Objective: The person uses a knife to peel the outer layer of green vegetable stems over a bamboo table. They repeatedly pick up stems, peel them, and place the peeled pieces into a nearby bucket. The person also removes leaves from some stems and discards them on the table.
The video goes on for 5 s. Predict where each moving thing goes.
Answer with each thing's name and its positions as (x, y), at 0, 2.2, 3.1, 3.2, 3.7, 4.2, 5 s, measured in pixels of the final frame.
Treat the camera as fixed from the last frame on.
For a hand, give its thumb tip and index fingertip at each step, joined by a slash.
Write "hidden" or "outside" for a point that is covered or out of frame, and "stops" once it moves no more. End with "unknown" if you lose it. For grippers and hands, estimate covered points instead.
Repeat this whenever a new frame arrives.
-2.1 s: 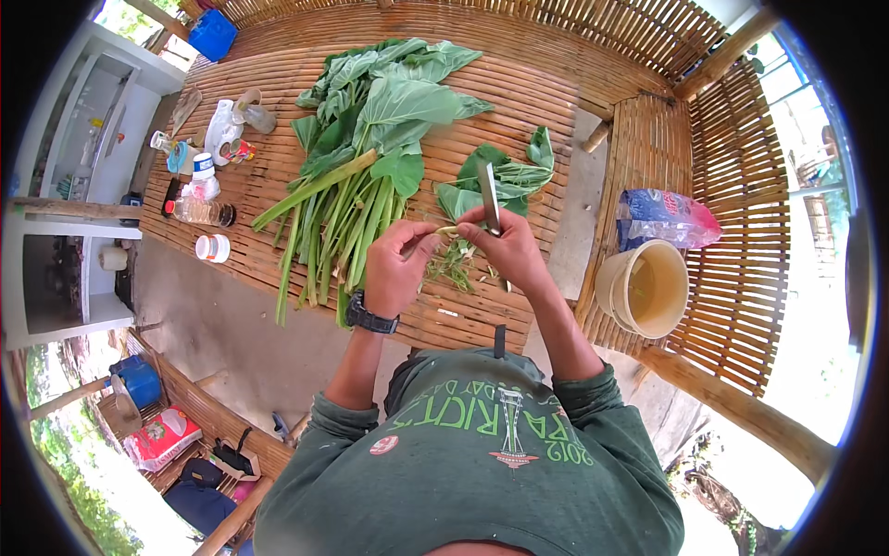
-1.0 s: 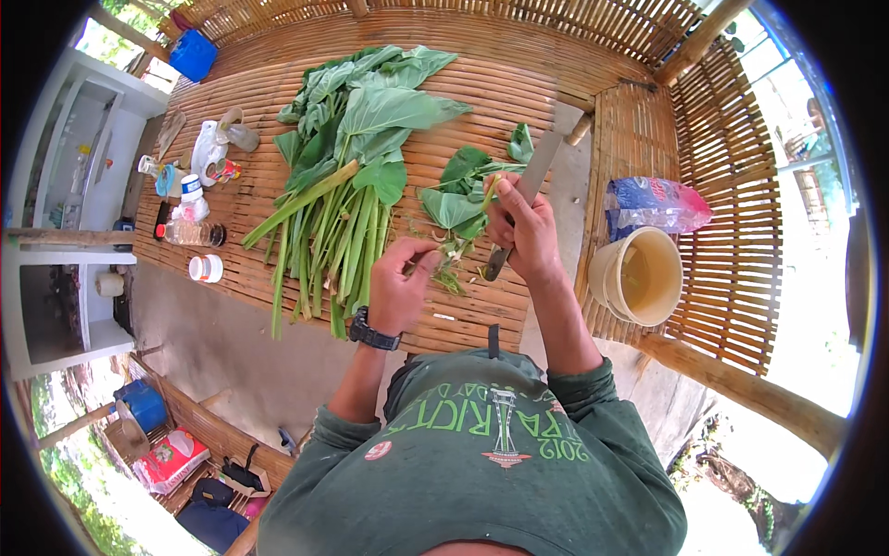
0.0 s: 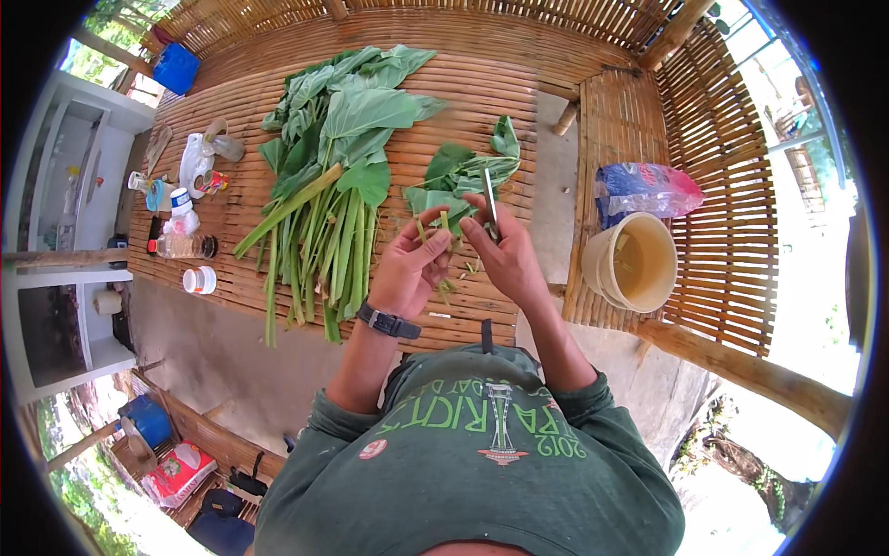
kitchen knife: (492, 211) (459, 252) (443, 253) (443, 253) (452, 240) (518, 242) (456, 245)
thin green stem: (444, 222) (438, 250) (439, 250) (439, 250) (440, 250) (355, 219) (418, 250)
left hand: (440, 232)/(444, 212) (434, 244)/(430, 229) (430, 254)/(422, 244) (429, 253)/(422, 244) (432, 250)/(428, 235) (326, 232)/(322, 220) (415, 252)/(407, 239)
right hand: (467, 221)/(467, 200) (474, 269)/(472, 233) (446, 275)/(455, 227) (446, 274)/(454, 226) (461, 246)/(437, 234) (517, 228)/(504, 231) (439, 250)/(441, 245)

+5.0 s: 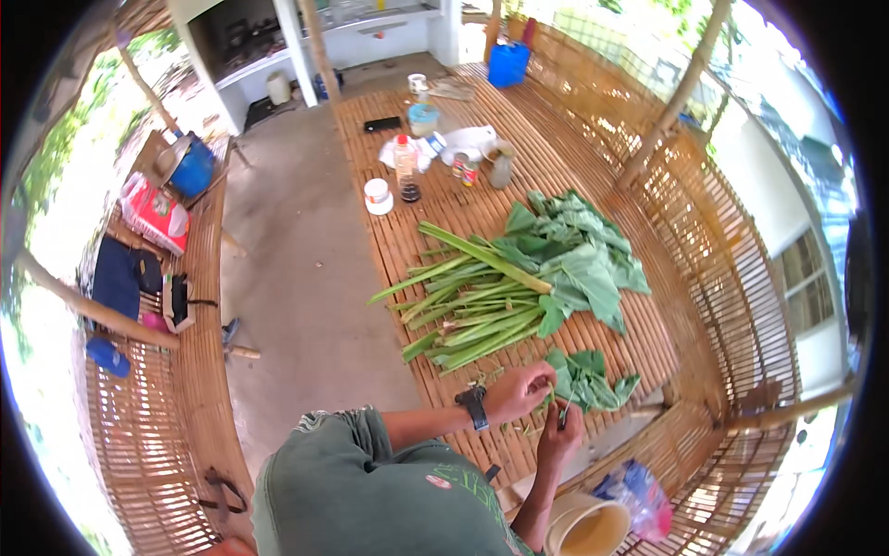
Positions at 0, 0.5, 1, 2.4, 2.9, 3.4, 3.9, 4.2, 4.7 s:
kitchen knife: (564, 414) (558, 426) (575, 478) (530, 535) (531, 519) (523, 439) (512, 443) (527, 445) (552, 427)
thin green stem: (550, 393) (542, 422) hidden hidden hidden hidden hidden hidden hidden
thick green taro stalk: hidden hidden hidden hidden hidden (490, 341) (492, 332) (474, 375) (523, 401)
small bright green taro leaf: (553, 314) (553, 314) (553, 314) (553, 314) (553, 314) (553, 314) (551, 315) (557, 336) (553, 345)
left hand: (547, 393)/(553, 381) (530, 420)/(531, 416) (531, 455)/(531, 448) (593, 482)/(591, 476) (558, 472)/(562, 461) (478, 320)/(483, 307) (503, 327)/(500, 320) (501, 370)/(502, 368) (503, 406)/(514, 391)
right hand: (554, 406)/(557, 404) (549, 432)/(556, 435) (586, 462)/(575, 466) (518, 535)/(516, 535) (521, 520)/(522, 519) (519, 446)/(521, 448) (507, 442)/(508, 444) (520, 442)/(523, 441) (544, 433)/(549, 431)

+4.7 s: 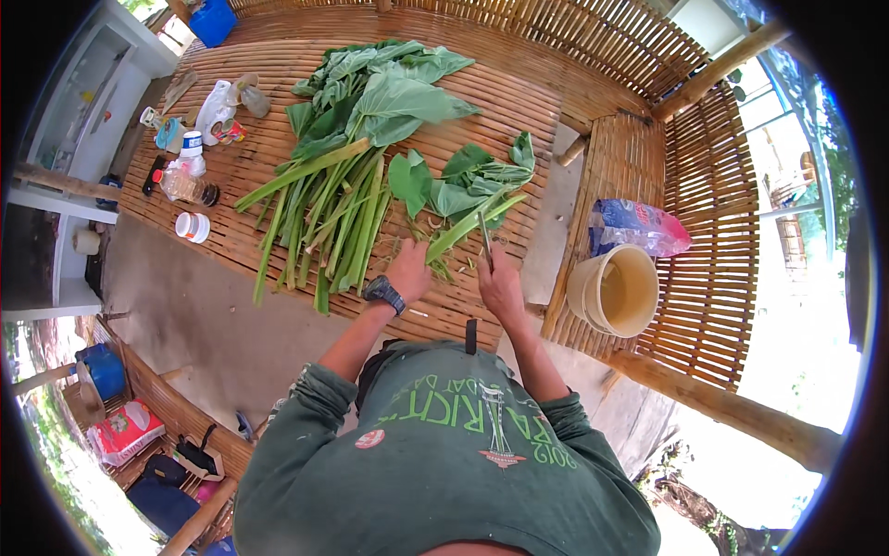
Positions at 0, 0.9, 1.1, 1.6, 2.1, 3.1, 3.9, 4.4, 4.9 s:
kitchen knife: (486, 245) (460, 244) (456, 230) (458, 254) (447, 252) (509, 214) (426, 270) (453, 227) (448, 245)
thick green taro stalk: (442, 246) (427, 239) (431, 235) (419, 235) (416, 245) (403, 236) (408, 229) (409, 232) (402, 230)
left hand: (430, 266)/(426, 245) (422, 247)/(418, 230) (425, 242)/(420, 224) (405, 215)/(407, 217) (404, 225)/(415, 231) (393, 225)/(407, 234) (398, 215)/(415, 226) (398, 217)/(412, 229) (390, 213)/(408, 221)
right hand: (483, 257)/(487, 249) (449, 245)/(449, 259) (444, 233)/(444, 234) (445, 259)/(442, 270) (449, 260)/(444, 247) (505, 223)/(500, 207) (427, 283)/(424, 248) (463, 241)/(460, 219) (455, 259)/(460, 230)

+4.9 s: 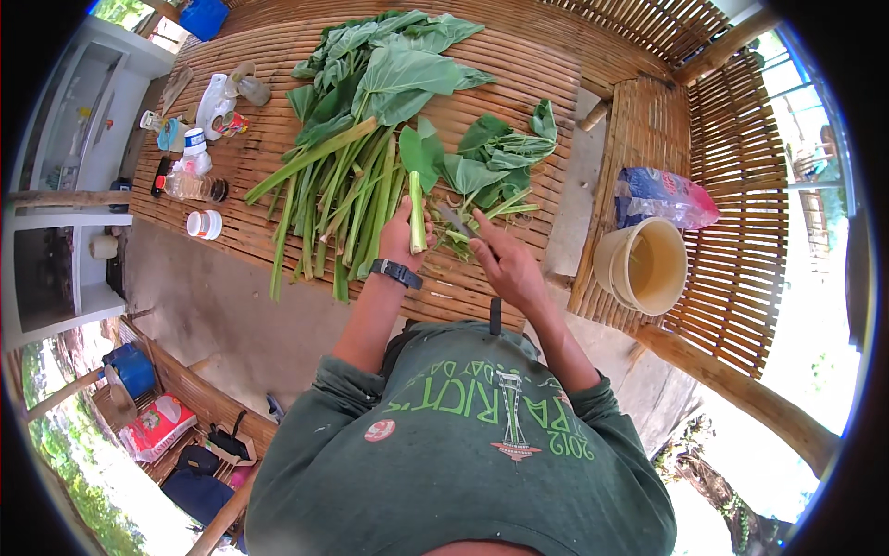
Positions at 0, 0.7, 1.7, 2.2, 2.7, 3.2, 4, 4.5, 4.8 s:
kitchen knife: (465, 229) (449, 229) (440, 256) (555, 173) (441, 255) (510, 201) (438, 251) (525, 194) (498, 211)
thick green taro stalk: (417, 213) (430, 210) (432, 212) (421, 221) (432, 210) (431, 216) (429, 209) (425, 218) (437, 211)
left hand: (403, 196)/(423, 202) (419, 195)/(438, 200) (422, 200)/(436, 205) (416, 204)/(434, 213) (421, 195)/(440, 207) (422, 197)/(436, 207) (416, 190)/(434, 193) (417, 196)/(436, 198) (431, 201)/(434, 186)
right hand: (474, 244)/(478, 212) (465, 243)/(460, 215) (448, 270)/(443, 235) (546, 186)/(543, 168) (448, 271)/(447, 228) (509, 209)/(506, 186) (450, 264)/(444, 234) (526, 204)/(527, 177) (501, 220)/(504, 198)

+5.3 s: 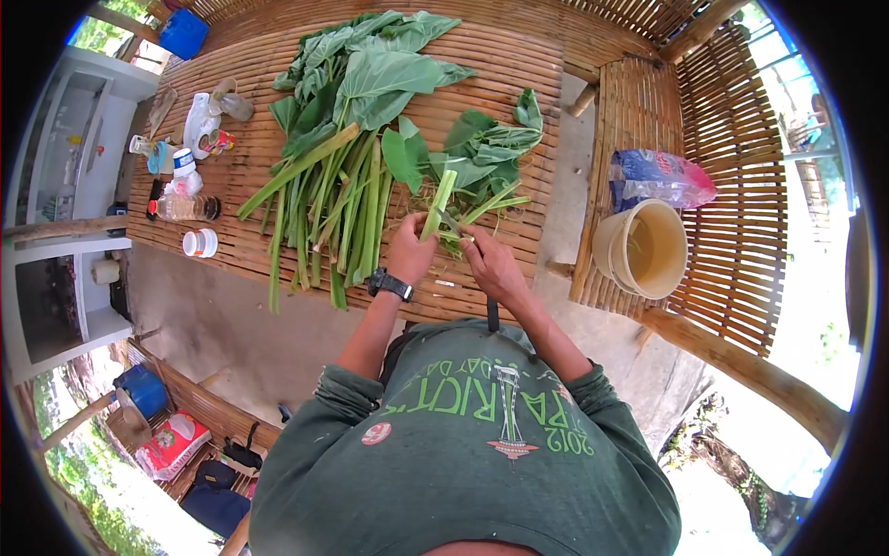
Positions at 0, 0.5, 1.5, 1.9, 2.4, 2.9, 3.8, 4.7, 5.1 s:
kitchen knife: (457, 229) (453, 236) (457, 228) (445, 245) (483, 211) (459, 227) (471, 228) (580, 289) (466, 246)
thick green taro stalk: (436, 211) (445, 222) (435, 219) (440, 219) (441, 230) (434, 218) (428, 228) (649, 243) (649, 243)
left hand: (433, 228)/(426, 209) (437, 240)/(429, 229) (415, 211)/(431, 205) (421, 213)/(438, 207) (419, 216)/(437, 213) (420, 217)/(425, 212) (407, 220)/(424, 222) (460, 201)/(459, 190) (442, 199)/(454, 189)
right hand: (464, 242)/(465, 228) (454, 243)/(459, 236) (468, 237)/(464, 218) (452, 258)/(450, 223) (479, 215)/(475, 201) (464, 241)/(469, 210) (465, 234)/(462, 240) (578, 266)/(575, 269) (473, 260)/(477, 228)

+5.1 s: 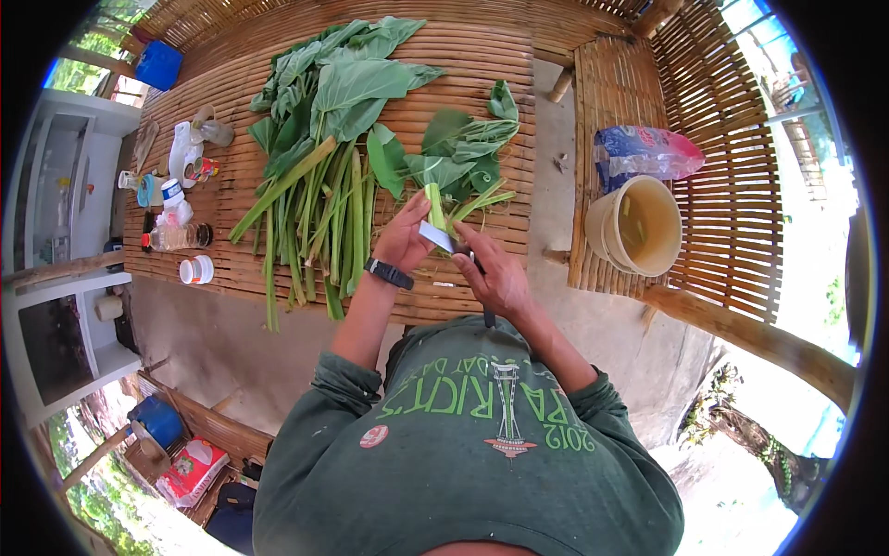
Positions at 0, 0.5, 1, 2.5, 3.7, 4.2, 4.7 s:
kitchen knife: (450, 245) (439, 243) (440, 239) (430, 248) (420, 254) (415, 254) (410, 234)
cut green stalk segment: (435, 206) (432, 214) (423, 217) (423, 217) (409, 221) (408, 224) (406, 230)
left hand: (423, 201)/(434, 189) (420, 209)/(433, 197) (410, 213)/(423, 199) (415, 215)/(421, 202) (400, 218)/(409, 205) (403, 219)/(406, 205) (395, 218)/(405, 206)
right hand: (458, 258)/(459, 225) (448, 258)/(446, 224) (452, 251)/(452, 213) (444, 254)/(440, 219) (431, 261)/(431, 227) (425, 265)/(421, 231) (423, 245)/(416, 216)

